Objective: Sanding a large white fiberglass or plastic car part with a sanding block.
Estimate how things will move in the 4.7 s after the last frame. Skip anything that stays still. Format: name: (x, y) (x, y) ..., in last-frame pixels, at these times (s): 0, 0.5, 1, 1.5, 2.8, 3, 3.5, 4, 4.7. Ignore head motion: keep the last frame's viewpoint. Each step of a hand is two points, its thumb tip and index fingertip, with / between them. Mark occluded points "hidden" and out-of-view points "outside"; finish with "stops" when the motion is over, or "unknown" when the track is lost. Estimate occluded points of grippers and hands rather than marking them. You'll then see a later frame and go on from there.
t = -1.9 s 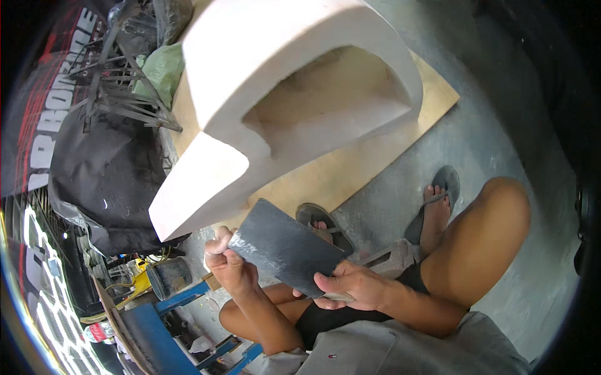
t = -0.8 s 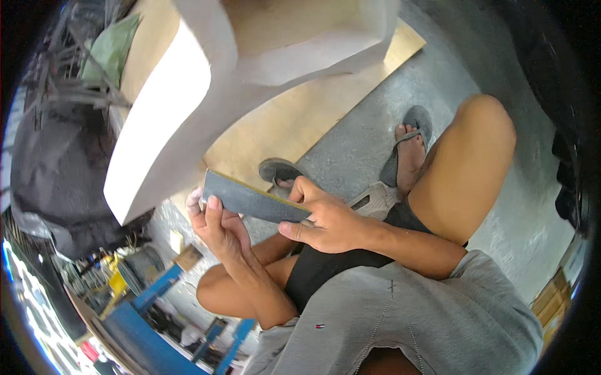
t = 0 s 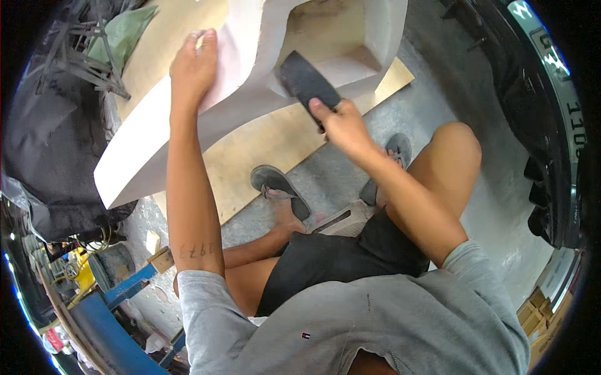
dark gray sandpaper-covered sanding block: (311, 87) (305, 95) (299, 99) (280, 98) (391, 120) (398, 98) (293, 85) (309, 93) (307, 98)
left hand: (209, 31)/(203, 34) (211, 31)/(204, 28) (210, 41)/(204, 40) (199, 60)/(192, 53) (286, 130)/(269, 98) (290, 120)/(250, 83) (215, 35)/(211, 31) (244, 23)/(236, 24) (241, 23)/(227, 23)
right hand: (313, 104)/(321, 121) (304, 112)/(312, 124) (296, 112)/(312, 119) (282, 122)/(291, 135) (395, 153)/(390, 157) (405, 139)/(409, 128) (294, 112)/(303, 123) (307, 107)/(311, 111) (300, 110)/(300, 114)

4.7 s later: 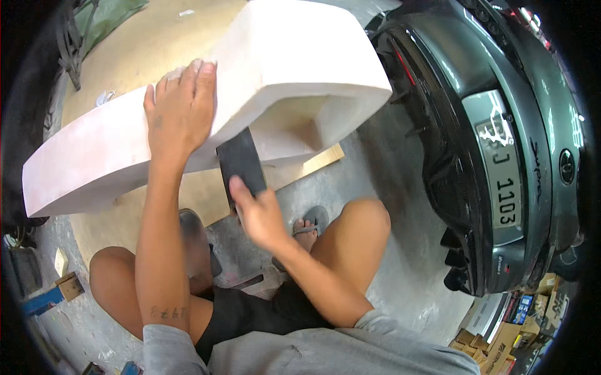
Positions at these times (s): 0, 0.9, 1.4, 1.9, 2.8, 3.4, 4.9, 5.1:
dark gray sandpaper-covered sanding block: (241, 169) (219, 159) (218, 150) (234, 242) (299, 194) (246, 169) (291, 168) (246, 173)
left hand: (208, 73)/(193, 65) (173, 96)/(177, 83) (167, 96)/(170, 88) (177, 91)/(172, 77) (155, 110)/(158, 108) (178, 81)/(159, 81) (181, 82)/(162, 75) (171, 81)/(151, 77)
right hand: (233, 180)/(230, 182) (226, 183)/(225, 191) (218, 176)/(228, 184) (255, 269)/(250, 252) (304, 218)/(304, 208) (246, 184)/(245, 188) (298, 195)/(292, 200) (252, 190)/(248, 206)

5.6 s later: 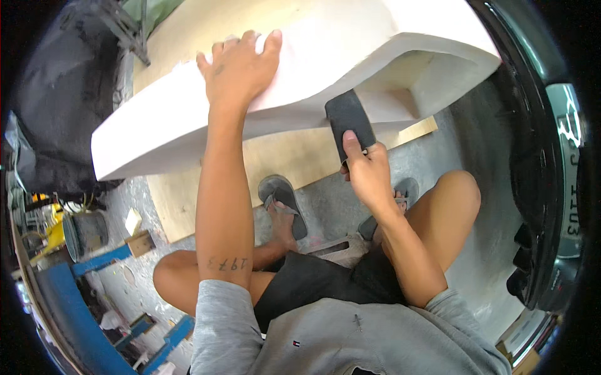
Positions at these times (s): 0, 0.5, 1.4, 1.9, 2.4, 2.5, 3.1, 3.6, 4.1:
dark gray sandpaper-covered sanding block: (350, 126) (336, 210) (363, 138) (341, 127) (348, 121) (351, 137) (351, 128) (427, 149) (429, 152)
left hand: (278, 38)/(252, 36) (285, 196)/(273, 165) (240, 92)/(227, 63) (280, 41)/(255, 33) (301, 41)/(275, 33) (295, 44)/(268, 36) (294, 43)/(270, 35) (295, 131)/(282, 104) (353, 137)/(315, 104)
right hand: (349, 137)/(344, 156) (352, 248)/(350, 223) (363, 163)/(357, 174) (338, 147)/(336, 159) (344, 138)/(346, 151) (338, 146)/(340, 157) (341, 141)/(337, 163) (422, 165)/(406, 195) (425, 172)/(410, 189)

